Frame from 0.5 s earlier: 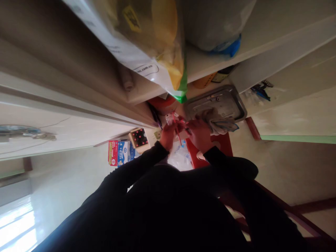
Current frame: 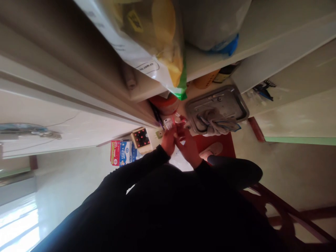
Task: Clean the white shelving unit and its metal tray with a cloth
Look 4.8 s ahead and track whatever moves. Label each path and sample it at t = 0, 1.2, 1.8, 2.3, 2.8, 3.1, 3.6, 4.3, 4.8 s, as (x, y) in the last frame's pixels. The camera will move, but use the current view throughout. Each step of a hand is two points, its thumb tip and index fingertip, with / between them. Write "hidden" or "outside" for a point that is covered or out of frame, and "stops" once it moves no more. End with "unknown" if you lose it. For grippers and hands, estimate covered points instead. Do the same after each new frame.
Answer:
rectangular metal tray: (217, 109) (217, 109) (217, 109) (217, 109) (217, 109) (217, 109) (219, 112) (217, 136) (217, 152)
grey-beige cleaning cloth: (217, 122) (217, 122) (217, 122) (217, 122) (217, 122) (217, 122) (217, 122) (213, 149) (211, 163)
right hand: (173, 136)/(176, 133) (176, 134)/(172, 126) (201, 109)/(200, 109) (183, 129)/(182, 130) (218, 107)/(217, 100) (244, 106)/(247, 104) unknown

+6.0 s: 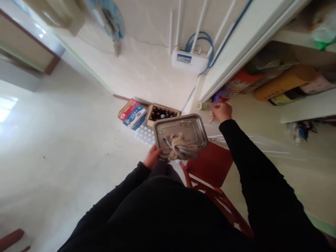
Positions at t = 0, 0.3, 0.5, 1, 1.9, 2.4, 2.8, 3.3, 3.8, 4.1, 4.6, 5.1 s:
rectangular metal tray: (180, 136) (157, 134) (145, 132) (93, 140) (14, 133) outside outside outside outside outside outside outside
grey-beige cleaning cloth: (180, 146) (161, 146) (145, 145) (95, 144) (22, 148) outside outside outside outside outside outside outside
small pale stick: (213, 119) (208, 123) (198, 122) hidden hidden hidden hidden hidden hidden hidden hidden hidden
left hand: (166, 148)/(164, 144) (150, 151)/(148, 147) (143, 151)/(142, 147) (105, 156)/(108, 153) (46, 150)/(50, 148) (24, 128)/(25, 128) (3, 110)/(6, 111) outside outside/(8, 49) (7, 30)/(14, 34) (24, 6)/(32, 12) outside
right hand: (213, 109)/(212, 108) (206, 115)/(205, 109) (160, 153)/(154, 137) (113, 144)/(104, 141) (44, 142)/(36, 147) (11, 127)/(7, 131) outside (11, 66)/(4, 66) (14, 36)/(6, 35) (20, 23)/(13, 21) (33, 4)/outside outside

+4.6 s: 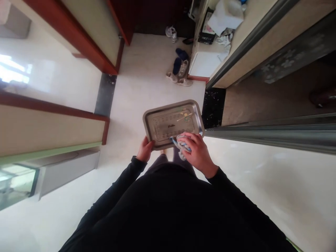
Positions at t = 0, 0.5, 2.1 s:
rectangular metal tray: (173, 125) (212, 85) hidden
grey-beige cleaning cloth: (183, 146) (222, 100) outside
left hand: (156, 142)/(153, 136) (193, 94)/(187, 93) unknown
right hand: (184, 146)/(178, 141) (224, 102)/(221, 92) outside

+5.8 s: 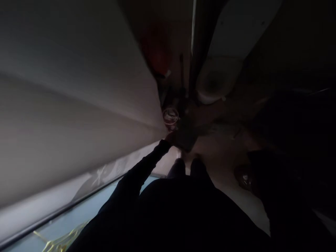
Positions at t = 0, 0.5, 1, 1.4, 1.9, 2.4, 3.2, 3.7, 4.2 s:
rectangular metal tray: (184, 138) (184, 146) (185, 157) (201, 171) (194, 166) (194, 163) (194, 159) (190, 155) (188, 151)
grey-beige cleaning cloth: hidden (187, 142) (171, 147) (214, 182) (204, 161) (206, 162) (195, 152) (192, 147) (183, 168)

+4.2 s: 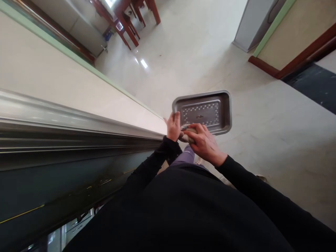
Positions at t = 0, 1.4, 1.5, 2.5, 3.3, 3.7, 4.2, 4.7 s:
rectangular metal tray: (202, 113) (223, 75) (221, 73) (188, 101) (171, 112) (164, 97) (150, 89) (123, 67)
grey-beige cleaning cloth: (187, 134) (194, 122) (196, 120) (301, 82) (177, 98) (177, 70) (165, 72) (146, 64)
left hand: (178, 107)/(181, 113) (184, 89)/(191, 90) (179, 89)/(184, 91) (167, 106)/(167, 106) (157, 112)/(159, 115) (149, 105)/(153, 109) (137, 95)/(145, 104) (116, 77)/(121, 82)
right hand: (191, 139)/(182, 132) (195, 128)/(188, 119) (198, 127)/(189, 120) outside/(333, 48) (171, 108)/(170, 97) (177, 73)/(176, 62) (163, 76)/(163, 68) (145, 62)/(149, 62)

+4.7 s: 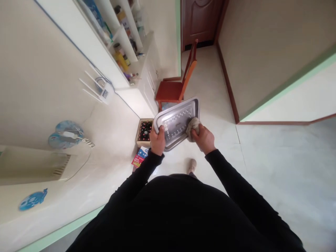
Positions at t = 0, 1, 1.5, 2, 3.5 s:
rectangular metal tray: (177, 124) (154, 83) (152, 74) (149, 58) (150, 64)
grey-beige cleaning cloth: (193, 128) (184, 75) (159, 59) (162, 66) (152, 68)
left hand: (164, 124)/(162, 126) (143, 88)/(146, 94) (143, 76)/(144, 85) (147, 62)/(147, 71) (144, 66)/(148, 73)
right hand: (194, 129)/(197, 128) (183, 62)/(185, 70) (154, 61)/(153, 56) (160, 65)/(158, 71) (151, 75)/(145, 77)

